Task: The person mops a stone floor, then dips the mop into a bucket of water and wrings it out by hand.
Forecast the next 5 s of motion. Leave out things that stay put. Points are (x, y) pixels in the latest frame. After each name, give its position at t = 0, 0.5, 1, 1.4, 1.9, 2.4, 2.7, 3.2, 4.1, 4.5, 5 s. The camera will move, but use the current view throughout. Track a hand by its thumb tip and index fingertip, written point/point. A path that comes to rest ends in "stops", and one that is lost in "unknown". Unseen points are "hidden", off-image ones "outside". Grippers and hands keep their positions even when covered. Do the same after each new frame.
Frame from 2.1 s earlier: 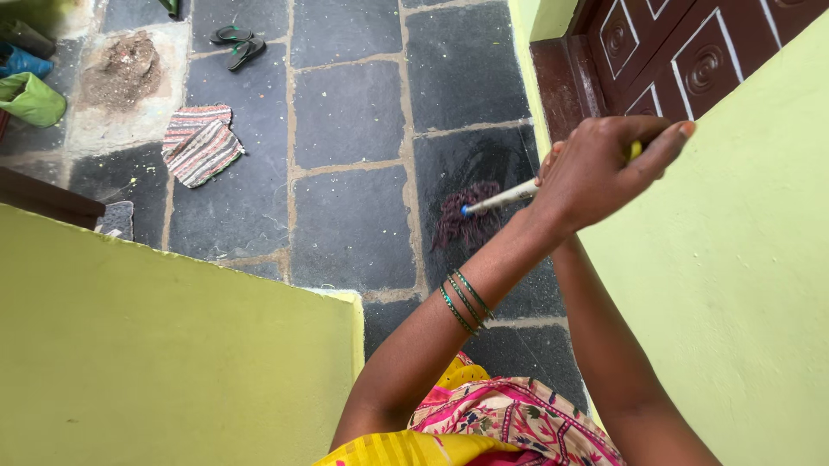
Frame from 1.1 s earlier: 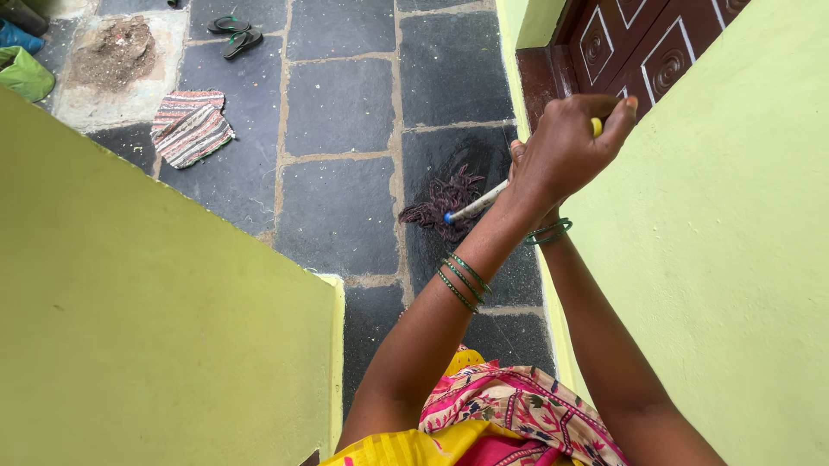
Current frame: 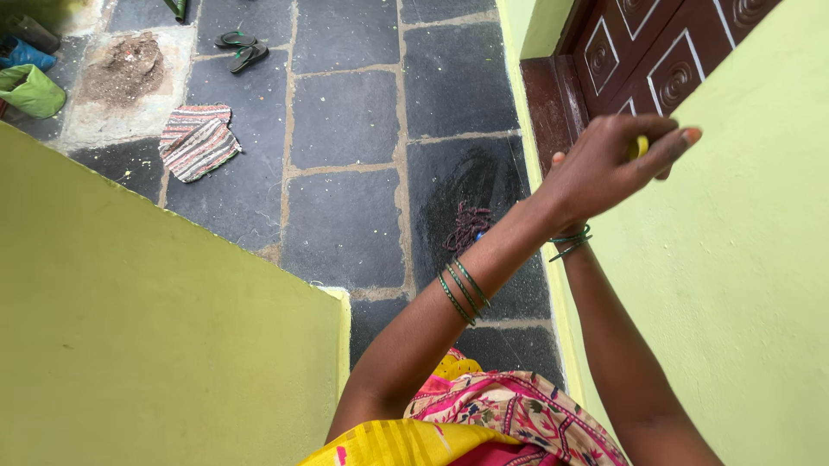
string mop with white handle: (477, 233) (508, 194) (510, 213) (566, 240) (573, 275) (545, 234) (500, 211) (503, 219) (582, 277) (591, 272) (579, 217)
left hand: (694, 139)/(676, 165) (638, 125)/(633, 123) (669, 165)/(657, 180) (750, 152)/(765, 124) (783, 126)/(795, 132) (757, 155)/(751, 174) (683, 109)/(687, 113) (689, 124)/(690, 131) (786, 151)/(794, 151) (823, 110)/(787, 168) (813, 212)/(728, 240)
right hand: (549, 164)/(548, 174) (538, 150)/(538, 159) (542, 181)/(546, 164) (582, 183)/(598, 163) (611, 187)/(616, 198) (608, 185)/(621, 189) (556, 154)/(553, 156) (551, 159)/(554, 156) (594, 199)/(608, 225) (618, 198)/(627, 209) (621, 182)/(619, 196)

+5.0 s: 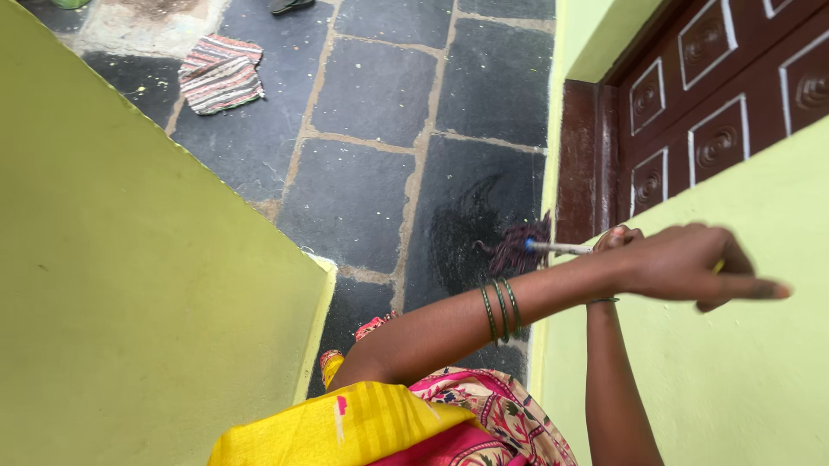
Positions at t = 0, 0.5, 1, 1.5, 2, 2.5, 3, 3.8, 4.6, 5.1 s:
string mop with white handle: (563, 249) (557, 208) (557, 218) (546, 257) (586, 290) (520, 347) (538, 268) (550, 176) (534, 262) (522, 253)
left hand: (776, 298)/(693, 305) (648, 301)/(605, 307) (710, 286)/(660, 304) outside/(758, 269) outside outside/(803, 277) (822, 226)/(748, 274) (643, 218)/(642, 222) (724, 244)/(766, 248) outside
right hand: (612, 226)/(607, 240) (568, 235)/(569, 240) (599, 226)/(604, 228) (617, 215)/(632, 207) (623, 236)/(630, 231) (605, 251)/(619, 267) (588, 229)/(591, 246) (581, 190)/(574, 199) (594, 223)/(599, 229) (626, 228)/(622, 241)

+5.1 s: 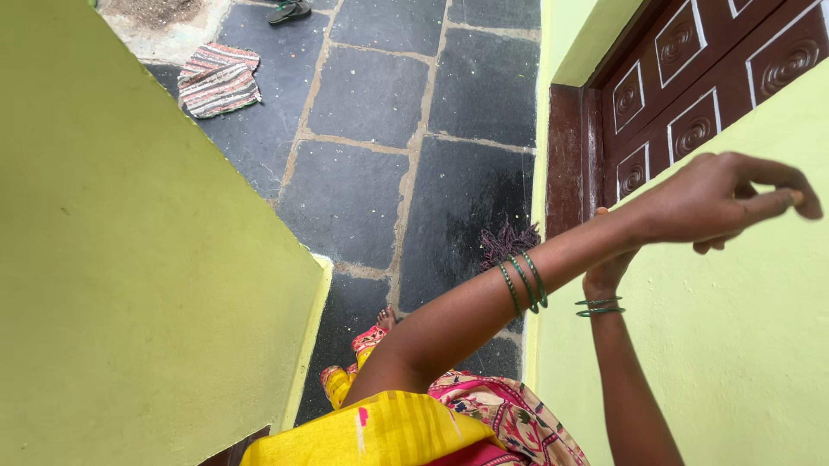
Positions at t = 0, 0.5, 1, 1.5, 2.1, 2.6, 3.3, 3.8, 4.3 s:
string mop with white handle: (512, 243) (535, 230) (555, 201) (511, 201) (507, 206) (539, 243) (496, 291) (496, 220) (477, 207)
left hand: (789, 199)/(808, 205) (784, 187)/(737, 222) (750, 180)/(737, 202) (728, 98)/(727, 108) (721, 84)/(714, 87) unknown
right hand: (609, 216)/(606, 228) (604, 201)/(593, 223) (601, 184)/(589, 207) (574, 165)/(572, 180) (552, 176)/(556, 188) (545, 197)/(545, 210) (512, 209)/(510, 227) (511, 195)/(511, 212) (517, 192)/(522, 199)

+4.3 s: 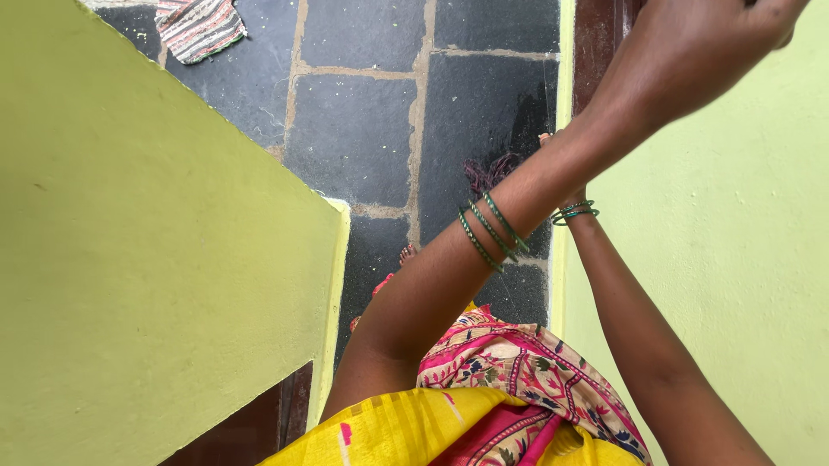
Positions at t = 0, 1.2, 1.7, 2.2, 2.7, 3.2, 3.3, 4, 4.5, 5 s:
string mop with white handle: (495, 172) (435, 195) (426, 254) (412, 204) (504, 290) (501, 285) (488, 286) (367, 96) (356, 47) (365, 53)
left hand: outside/(766, 31) (593, 180)/(587, 211) (511, 6)/(529, 63) outside/(615, 20) (693, 117)/(671, 180) (593, 202)/(577, 250) (599, 209)/(578, 258) (489, 121)/(474, 151) (453, 96)/(451, 113) (416, 73)/(423, 93)
right hand: (539, 140)/(546, 147) (445, 183)/(453, 203) (414, 190)/(422, 175) (450, 189)/(455, 173) (517, 224)/(524, 203) (511, 220)/(517, 231) (498, 218)/(503, 227) (395, 112)/(397, 121) (378, 91)/(386, 90) (377, 98)/(385, 99)

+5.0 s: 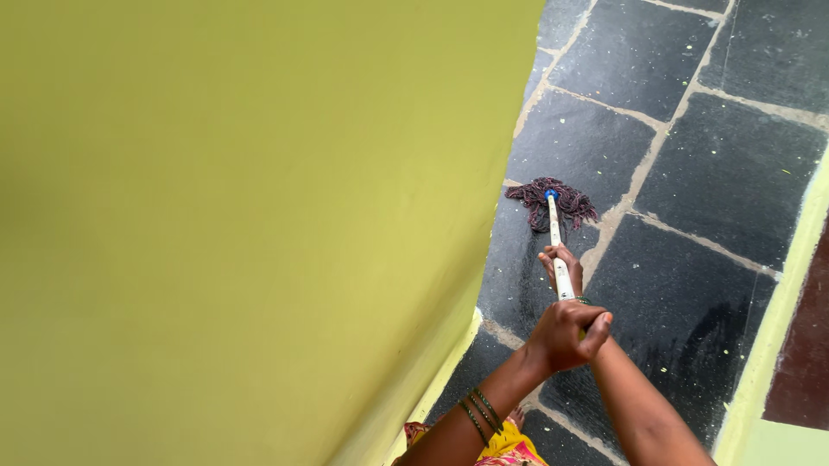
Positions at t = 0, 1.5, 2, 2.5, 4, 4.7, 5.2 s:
string mop with white handle: (554, 228) (589, 290) (615, 233) (611, 231) (581, 338) (618, 270) (639, 251)
left hand: (607, 317)/(601, 333) outside/(804, 400) (734, 410)/(686, 407) (696, 376)/(664, 380) outside outside (719, 442)/(685, 444)
right hand: (537, 252)/(545, 255) (597, 278)/(591, 297) (604, 262)/(605, 265) (592, 264)/(594, 267) (590, 350)/(585, 346) (611, 301)/(608, 303) (616, 288)/(615, 289)

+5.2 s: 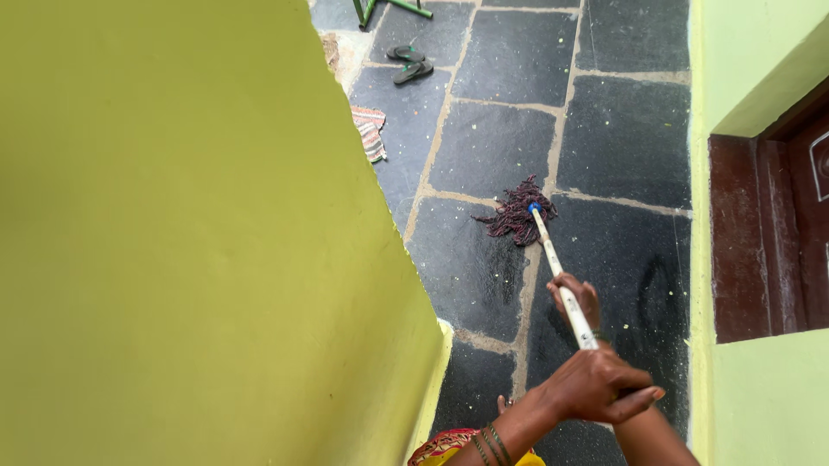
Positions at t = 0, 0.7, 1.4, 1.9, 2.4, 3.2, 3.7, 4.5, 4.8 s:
string mop with white handle: (548, 246) (532, 296) (534, 342) (521, 302) (502, 238) (457, 237) (447, 268) (460, 351) (454, 335)
left hand: (654, 392)/(633, 405) outside outside (758, 433)/(731, 436) (640, 349)/(631, 362) (596, 292)/(587, 309) (625, 282)/(609, 301) (743, 375)/(715, 385) (660, 261)/(653, 295)
right hand: (550, 283)/(551, 284) (538, 323)/(541, 325) (554, 363)/(550, 363) (540, 307)/(537, 312) (512, 264)/(515, 267) (471, 261)/(472, 262) (463, 277)/(470, 277) (531, 319)/(545, 326) (509, 295)/(522, 292)

